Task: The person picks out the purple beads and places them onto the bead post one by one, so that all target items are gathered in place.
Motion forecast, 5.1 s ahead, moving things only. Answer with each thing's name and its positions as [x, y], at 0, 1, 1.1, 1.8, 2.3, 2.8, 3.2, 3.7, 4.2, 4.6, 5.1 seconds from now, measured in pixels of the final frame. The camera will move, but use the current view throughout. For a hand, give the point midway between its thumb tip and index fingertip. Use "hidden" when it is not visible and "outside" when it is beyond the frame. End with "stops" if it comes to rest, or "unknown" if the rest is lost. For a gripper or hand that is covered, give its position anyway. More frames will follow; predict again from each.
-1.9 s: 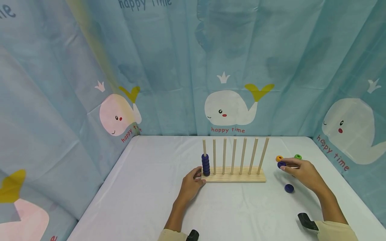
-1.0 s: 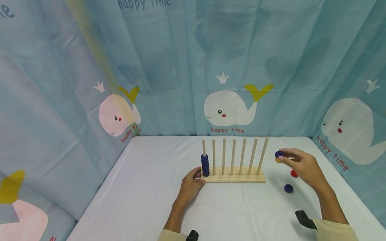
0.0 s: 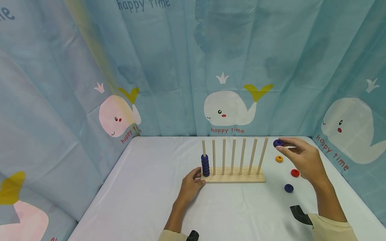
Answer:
purple bead: [278, 143] [261, 138] [258, 138] [243, 135] [230, 138] [222, 137] [216, 137] [210, 138] [205, 140] [204, 139] [204, 153]
right hand: [278, 146] [260, 141] [257, 140] [241, 137] [228, 139] [219, 138] [213, 138] [206, 139] [202, 140] stops

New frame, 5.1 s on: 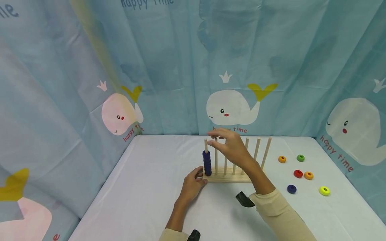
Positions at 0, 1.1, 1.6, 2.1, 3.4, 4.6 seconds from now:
right hand: [205, 139] [233, 142] [250, 149] [266, 158] [287, 179] [288, 190]

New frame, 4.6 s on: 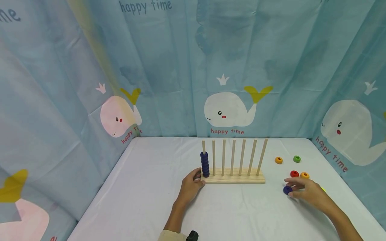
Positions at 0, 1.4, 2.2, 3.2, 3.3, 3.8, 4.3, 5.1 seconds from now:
purple bead: [288, 190] [281, 173] [273, 160] [247, 145] [244, 144] [234, 142] [229, 139] [216, 139]
right hand: [284, 190] [277, 173] [271, 162] [245, 148] [242, 147] [232, 144] [226, 142] [213, 139]

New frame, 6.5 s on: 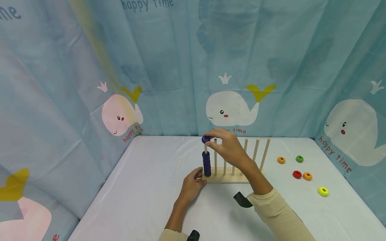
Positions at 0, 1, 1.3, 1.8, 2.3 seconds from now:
purple bead: [206, 139] [206, 150] stops
left hand: [201, 175] [201, 175] [199, 171] [184, 158] [174, 152]
right hand: [202, 141] [221, 138] [249, 136] [284, 138] [290, 137]

